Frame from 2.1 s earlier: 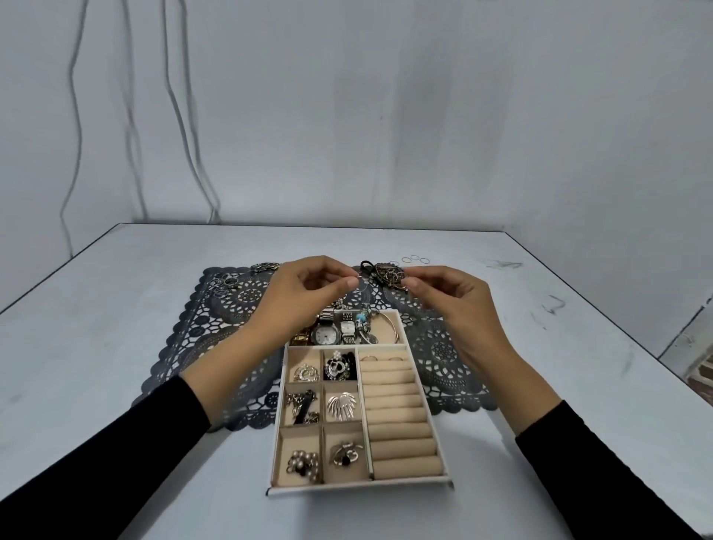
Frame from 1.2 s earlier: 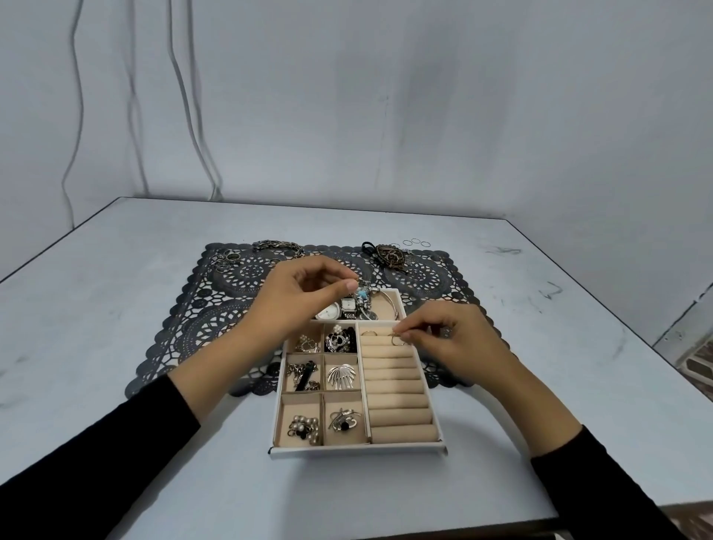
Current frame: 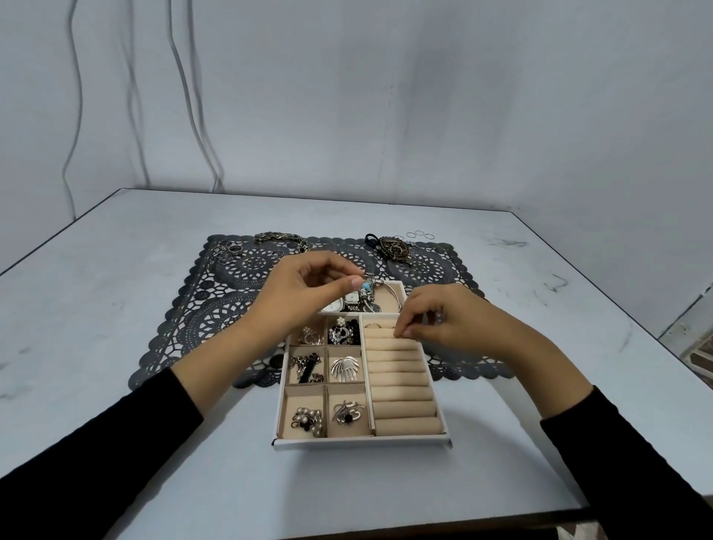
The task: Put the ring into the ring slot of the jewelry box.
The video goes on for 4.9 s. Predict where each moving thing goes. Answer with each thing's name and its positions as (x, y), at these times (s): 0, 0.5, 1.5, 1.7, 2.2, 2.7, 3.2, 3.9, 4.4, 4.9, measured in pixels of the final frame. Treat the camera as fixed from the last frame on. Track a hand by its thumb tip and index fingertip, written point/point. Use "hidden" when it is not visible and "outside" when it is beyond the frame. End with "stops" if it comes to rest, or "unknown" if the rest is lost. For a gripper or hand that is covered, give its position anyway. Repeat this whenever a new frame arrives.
thin metal ring: (367, 279) (368, 282) (383, 320) (381, 328) (379, 335) stops
left hand: (360, 283)/(361, 276) (362, 285)/(363, 278) (383, 316)/(384, 309) (381, 325)/(385, 318) (381, 334)/(385, 329) (383, 331)/(386, 325) (383, 332)/(385, 325) (403, 251)/(405, 242) (398, 232)/(395, 231) (412, 217)/(410, 229)
right hand: (402, 333)/(394, 335) (402, 332)/(396, 329) (432, 306)/(433, 286) (430, 309)/(430, 289) (431, 308)/(429, 291) (431, 309)/(430, 292) (431, 308)/(429, 292) (442, 283)/(445, 268) (435, 253)/(436, 248) (433, 234)/(433, 234)

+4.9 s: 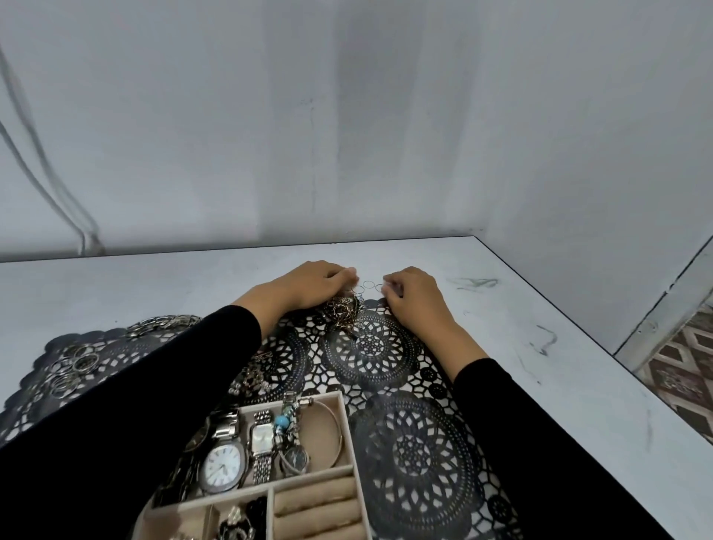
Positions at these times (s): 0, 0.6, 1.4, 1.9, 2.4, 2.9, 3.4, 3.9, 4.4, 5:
thin silver ring: hidden (380, 288) (381, 288) (382, 287) (389, 275) (367, 300) (346, 373) (348, 467) outside outside
thin silver ring: hidden hidden (370, 286) (370, 285) (367, 274) (330, 295) (281, 394) (256, 482) (252, 496) (257, 501)
left hand: (355, 268)/(357, 279) (373, 287)/(373, 279) (371, 286)/(370, 279) (370, 287)/(369, 277) (367, 274)/(362, 273) (328, 296)/(321, 296) (274, 391)/(271, 381) (248, 487)/(247, 460) (248, 492)/(240, 477) (252, 498)/(245, 482)
right hand: (385, 286)/(385, 284) (380, 286)/(380, 282) (378, 287)/(381, 283) (381, 287)/(385, 280) (392, 278)/(393, 272) (375, 307)/(375, 295) (363, 386)/(358, 361) (362, 486)/(358, 462) outside outside

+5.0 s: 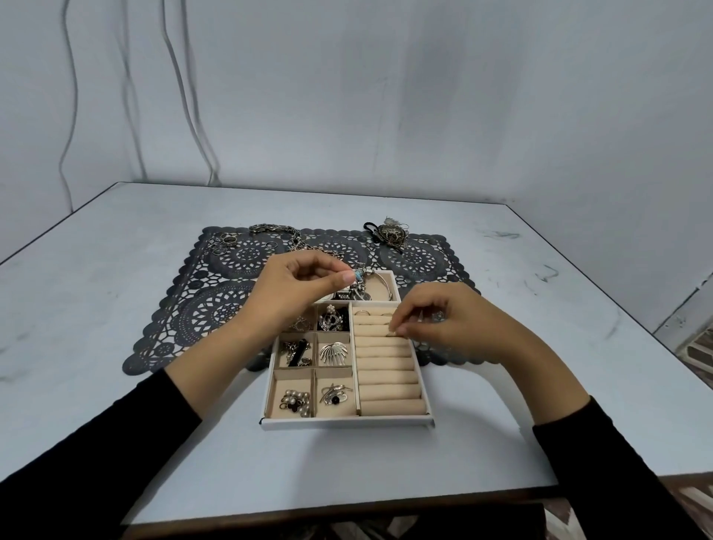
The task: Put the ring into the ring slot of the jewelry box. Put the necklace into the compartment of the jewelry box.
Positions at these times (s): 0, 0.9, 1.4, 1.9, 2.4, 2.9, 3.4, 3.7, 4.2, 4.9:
thin silver ring: (358, 275) (359, 276) (366, 303) (373, 331) (373, 334) (370, 333) stops
left hand: (354, 277)/(350, 270) (354, 280)/(349, 272) (368, 300)/(364, 293) (380, 328)/(375, 319) (375, 328)/(379, 323) (372, 332)/(377, 324) (373, 331)/(378, 327) (375, 309)/(378, 305) (286, 240)/(292, 234) (304, 242)/(305, 226)
right hand: (397, 331)/(393, 325) (393, 334)/(388, 333) (419, 290)/(413, 281) (421, 307)/(423, 283) (420, 307)/(423, 287) (421, 308)/(423, 288) (420, 309)/(422, 289) (424, 297)/(424, 282) (406, 267)/(406, 249) (395, 226)/(394, 220)

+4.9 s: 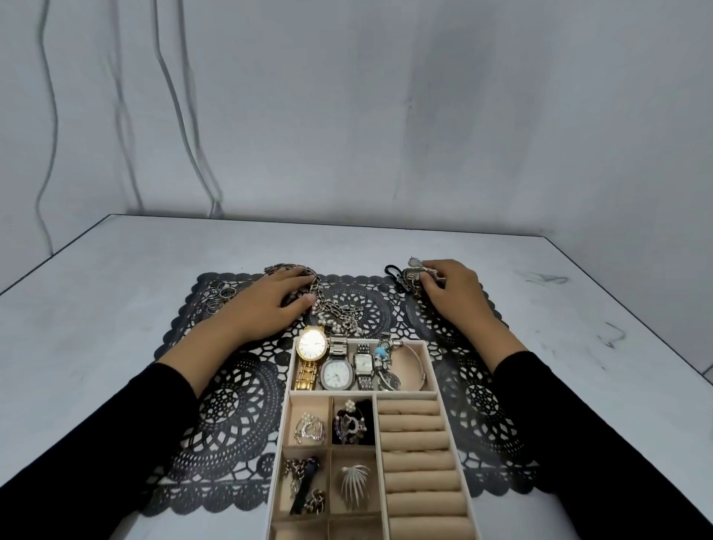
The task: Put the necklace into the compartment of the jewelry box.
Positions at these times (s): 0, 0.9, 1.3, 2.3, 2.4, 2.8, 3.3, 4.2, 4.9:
silver fan-shaped earring: (416, 263) (411, 260) (410, 260) (418, 255) (419, 250) (400, 262) (378, 271) (382, 250) (384, 250)
pearl bead strand: hidden hidden hidden hidden hidden hidden (316, 305) (317, 293) (302, 270)
left hand: (315, 296)/(317, 273) (316, 291)/(320, 272) (317, 291)/(321, 272) (312, 291)/(314, 276) (312, 291)/(314, 274) (316, 299)/(322, 290) (314, 308)/(325, 304) (317, 273)/(321, 271) (300, 247)/(302, 243)
right hand: (423, 273)/(421, 264) (414, 257)/(407, 253) (404, 264)/(397, 258) (420, 251)/(415, 251) (418, 246)/(415, 245) (403, 253)/(400, 255) (379, 274)/(378, 267) (380, 262)/(381, 263) (389, 259)/(387, 247)

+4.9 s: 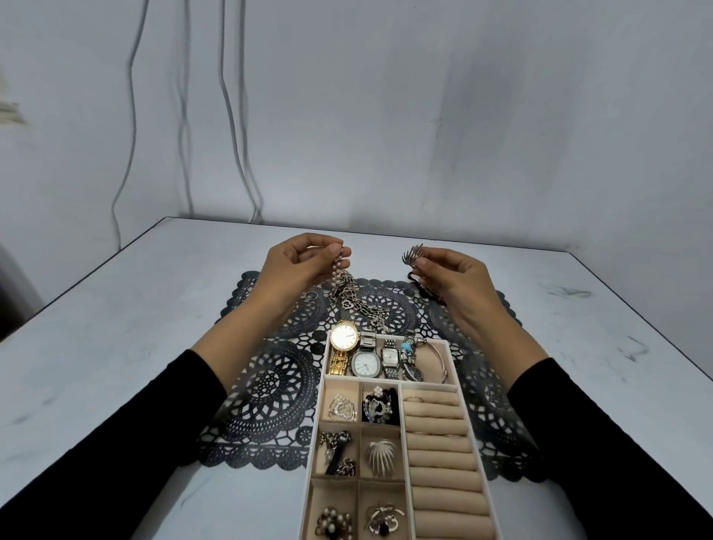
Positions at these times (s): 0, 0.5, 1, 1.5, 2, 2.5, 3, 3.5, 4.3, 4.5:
silver fan-shaped earring: (412, 255) (416, 274) (391, 369) (382, 439) (382, 448) stops
pearl bead strand: (339, 269) (321, 285) (321, 311) (328, 312) (328, 312) (328, 317) (342, 343) (341, 379) (340, 409) (340, 411)
left hand: (338, 249)/(341, 245) (315, 265)/(318, 258) (309, 309)/(315, 299) (316, 312)/(322, 301) (315, 309)/(321, 299) (318, 318)/(324, 304) (333, 348)/(341, 327) (338, 384)/(348, 362) (333, 416)/(341, 404) (329, 423)/(339, 413)
right hand: (416, 263)/(415, 253) (424, 284)/(430, 271) (411, 387)/(401, 361) (391, 445)/(380, 429) (382, 444)/(368, 435) (396, 404)/(384, 385) (469, 362)/(472, 341) (463, 371)/(467, 354) stops

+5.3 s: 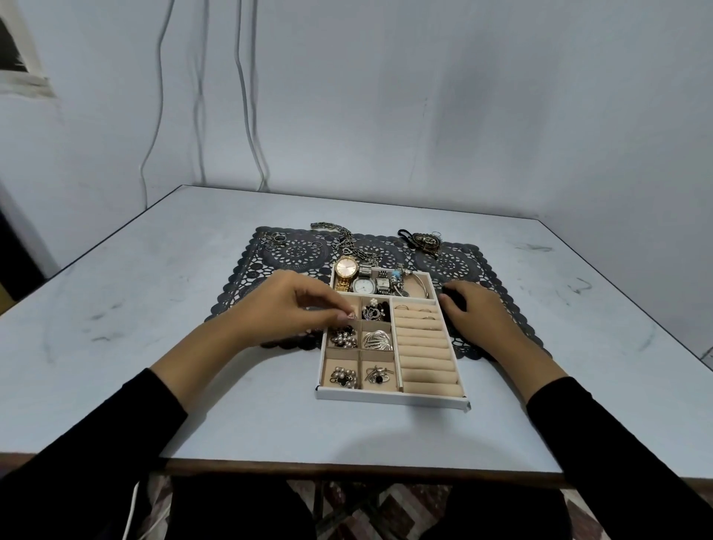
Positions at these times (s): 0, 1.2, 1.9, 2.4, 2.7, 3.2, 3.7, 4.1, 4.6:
pearl bead strand: (344, 334) (337, 355) stops
thin wire ring: (436, 235) (436, 235) (436, 235) (436, 235) (436, 235) (439, 235) (439, 233) (443, 226) (448, 226)
left hand: (344, 316)/(352, 307) (322, 247)/(330, 236) (327, 239)/(331, 235) (330, 242)/(327, 238) (330, 242)/(330, 238) (334, 240)/(335, 233) (335, 235)/(339, 228) (334, 226)/(332, 224) (344, 226)/(341, 222)
right hand: (441, 294)/(443, 285) (441, 236)/(436, 231) (437, 230)/(432, 228) (436, 235)/(435, 232) (437, 237)/(438, 234) (437, 236)/(442, 233) (438, 235)/(443, 231) (443, 228)/(447, 226) (451, 229)/(453, 224)

